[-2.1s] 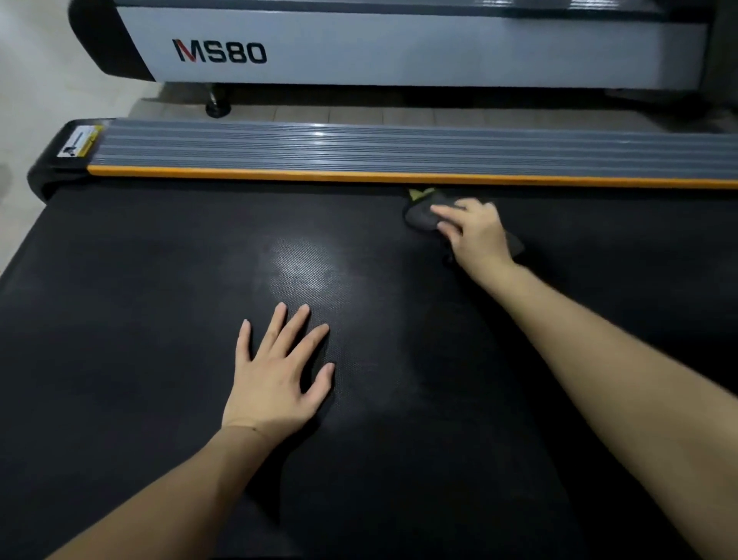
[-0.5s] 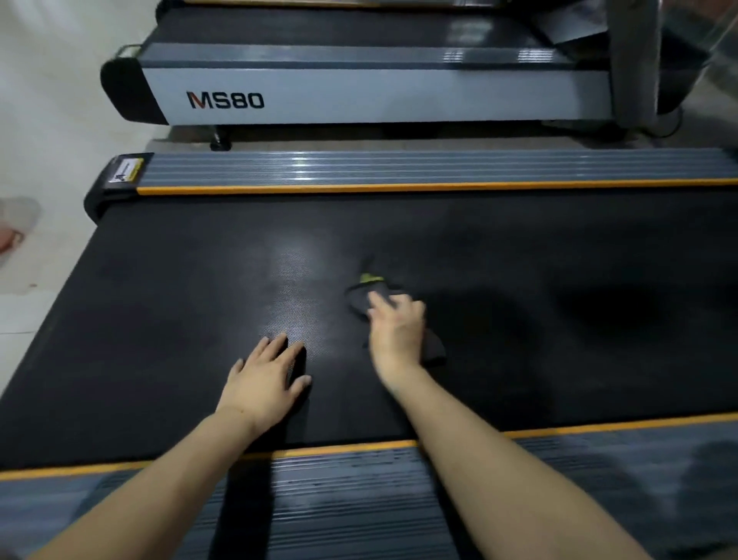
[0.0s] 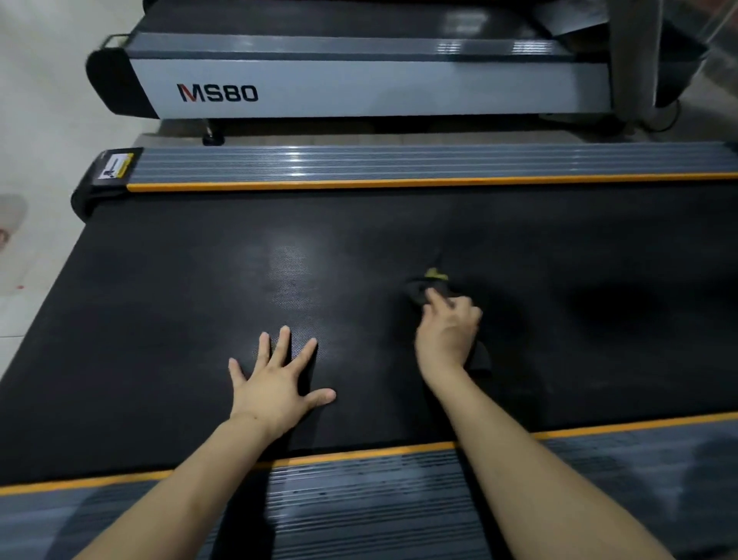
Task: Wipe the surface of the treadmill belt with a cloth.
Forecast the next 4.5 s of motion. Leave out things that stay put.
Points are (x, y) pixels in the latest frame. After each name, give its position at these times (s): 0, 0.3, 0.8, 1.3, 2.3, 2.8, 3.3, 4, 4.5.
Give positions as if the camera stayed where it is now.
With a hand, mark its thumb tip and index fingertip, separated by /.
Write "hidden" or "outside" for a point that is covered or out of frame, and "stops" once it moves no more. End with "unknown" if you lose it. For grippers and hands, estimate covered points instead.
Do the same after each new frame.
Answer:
dark gray and green cloth: (429, 300) (429, 310) (391, 329) (358, 346) (412, 348) (472, 338) (487, 358) (479, 353) (497, 352)
left hand: (335, 388)/(313, 335) (335, 387)/(312, 334) (335, 387)/(309, 338) (327, 387)/(306, 347) (310, 392)/(305, 368) (310, 392)/(303, 369) (308, 395)/(305, 369) stops
right hand: (427, 309)/(426, 294) (437, 314)/(431, 297) (404, 335)/(397, 317) (366, 356)/(359, 338) (417, 364)/(414, 346) (476, 351)/(474, 337) (499, 372)/(500, 354) (475, 369)/(483, 352) (502, 365)/(511, 353)

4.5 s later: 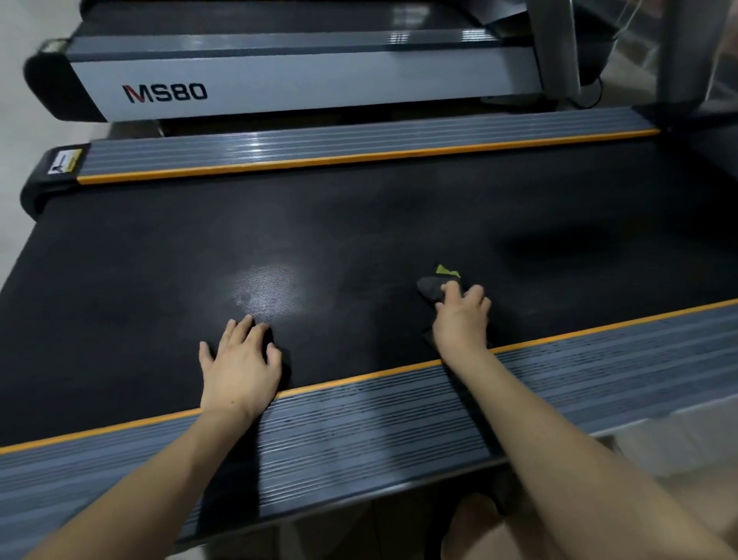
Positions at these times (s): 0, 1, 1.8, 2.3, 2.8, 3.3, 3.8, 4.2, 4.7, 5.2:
dark gray and green cloth: (439, 292) (297, 315) (291, 188) (249, 186) (179, 196) (179, 199) (254, 209) (264, 184) (233, 194) (206, 197)
left hand: (268, 345)/(265, 329) (233, 334)/(234, 315) (182, 244)/(187, 231) (162, 241)/(161, 226) (157, 240)/(157, 222) (152, 244)/(147, 227) (150, 250)/(145, 235) (144, 265)/(136, 245) (133, 270)/(129, 251) (120, 281)/(112, 264)
right hand: (445, 303)/(452, 292) (306, 320)/(302, 309) (293, 188)/(296, 182) (254, 191)/(252, 183) (187, 200)/(181, 190) (183, 206)/(177, 198) (260, 211)/(254, 200) (268, 184)/(263, 177) (237, 191)/(231, 186) (209, 194)/(204, 186)

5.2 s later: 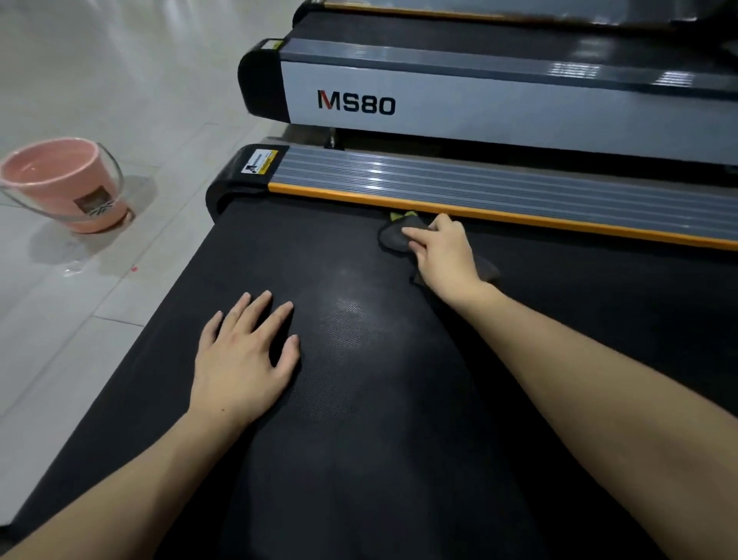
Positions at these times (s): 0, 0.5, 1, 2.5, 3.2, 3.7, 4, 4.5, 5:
dark gray and green cloth: (406, 241) (369, 230) (345, 220) (339, 363) (419, 289) (475, 290) (466, 421) (508, 426) (507, 489)
left hand: (291, 337)/(284, 305) (281, 333)/(272, 306) (281, 335)/(274, 308) (246, 404)/(247, 363) (327, 392)/(326, 355) (371, 412)/(370, 372) (388, 383)/(383, 347) (393, 399)/(394, 363) (399, 428)/(395, 390)
right hand: (413, 239)/(407, 227) (374, 227)/(370, 220) (348, 215)/(344, 208) (333, 374)/(338, 346) (430, 294)/(424, 279) (484, 292)/(475, 276) (477, 429)/(456, 409) (522, 442)/(504, 419) (517, 503)/(500, 476)

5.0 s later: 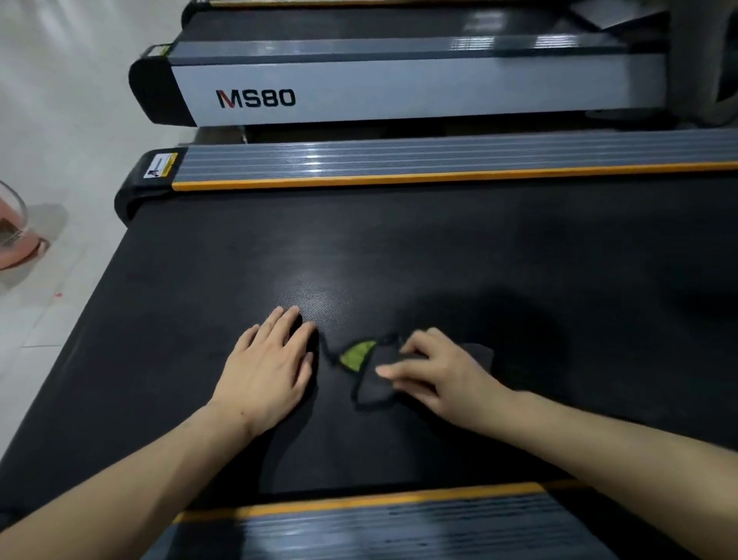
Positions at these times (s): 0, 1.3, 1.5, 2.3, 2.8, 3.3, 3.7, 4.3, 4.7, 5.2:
dark gray and green cloth: (386, 374) (378, 396) (355, 375) (287, 452) (244, 479) (215, 450) (221, 327) (205, 342) (181, 455) (196, 293)
left hand: (306, 355)/(306, 332) (229, 467)/(230, 433) (208, 459)/(213, 429) (132, 475)/(148, 440) (135, 470)/(140, 437) (132, 469)/(128, 429) (132, 468)/(123, 423) (125, 461)/(120, 418) (125, 455)/(123, 414) (146, 361)/(146, 336)
right hand: (394, 381)/(381, 367) (381, 396)/(371, 384) (358, 382)/(348, 370) (293, 453)/(280, 444) (256, 496)/(242, 487) (223, 448)/(208, 439) (227, 327)/(220, 319) (213, 340)/(206, 332) (189, 462)/(174, 452) (205, 291)/(199, 286)

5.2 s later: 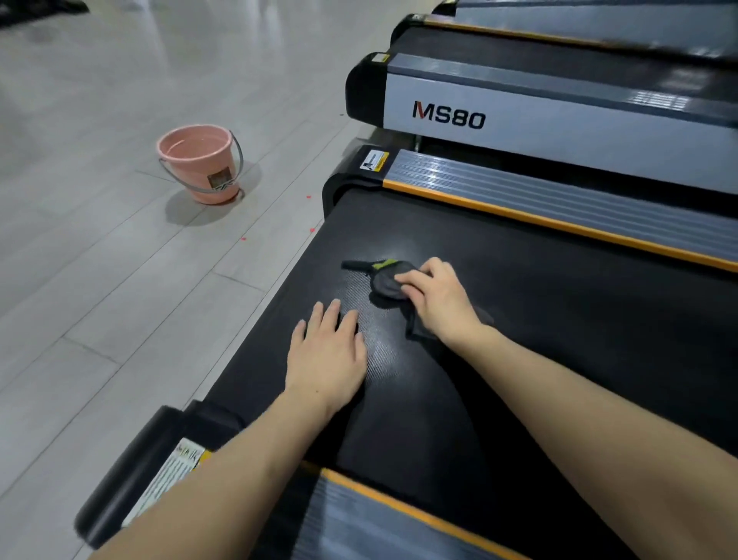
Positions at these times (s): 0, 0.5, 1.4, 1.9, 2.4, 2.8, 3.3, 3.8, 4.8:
dark gray and green cloth: (398, 285) (418, 208) (354, 221) (342, 208) (363, 208) (355, 257) (369, 273) (376, 281) (359, 266)
left hand: (357, 331)/(353, 308) (336, 274)/(336, 257) (315, 272)/(311, 257) (312, 273)/(313, 259) (318, 275)/(319, 263) (316, 275)/(318, 264) (311, 274)/(315, 268) (307, 305)/(311, 280) (291, 312)/(284, 284)
right hand: (406, 286)/(402, 280) (422, 206)/(419, 202) (360, 219)/(355, 211) (349, 208)/(343, 202) (367, 207)/(363, 198) (363, 261)/(357, 252) (379, 275)/(373, 265) (388, 284)/(383, 274) (368, 270)/(361, 262)

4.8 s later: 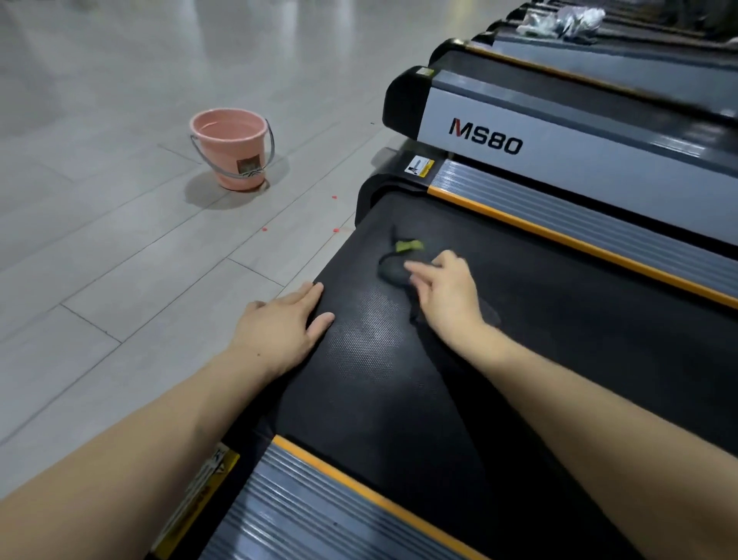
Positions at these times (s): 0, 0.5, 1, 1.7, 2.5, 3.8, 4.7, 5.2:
dark gray and green cloth: (405, 270) (369, 256) (359, 257) (355, 345) (455, 283) (385, 452) (302, 302) (312, 288)
left hand: (330, 309)/(321, 278) (320, 314)/(300, 284) (313, 311)/(299, 292) (300, 319)/(306, 296) (331, 338)/(319, 307) (266, 368)/(271, 334) (216, 379)/(221, 353) (225, 381)/(226, 352)
right hand: (415, 275)/(407, 265) (378, 257)/(371, 250) (368, 259)/(359, 249) (368, 349)/(354, 338) (469, 287)/(458, 274) (402, 457)/(382, 445) (316, 303)/(301, 299) (327, 288)/(315, 287)

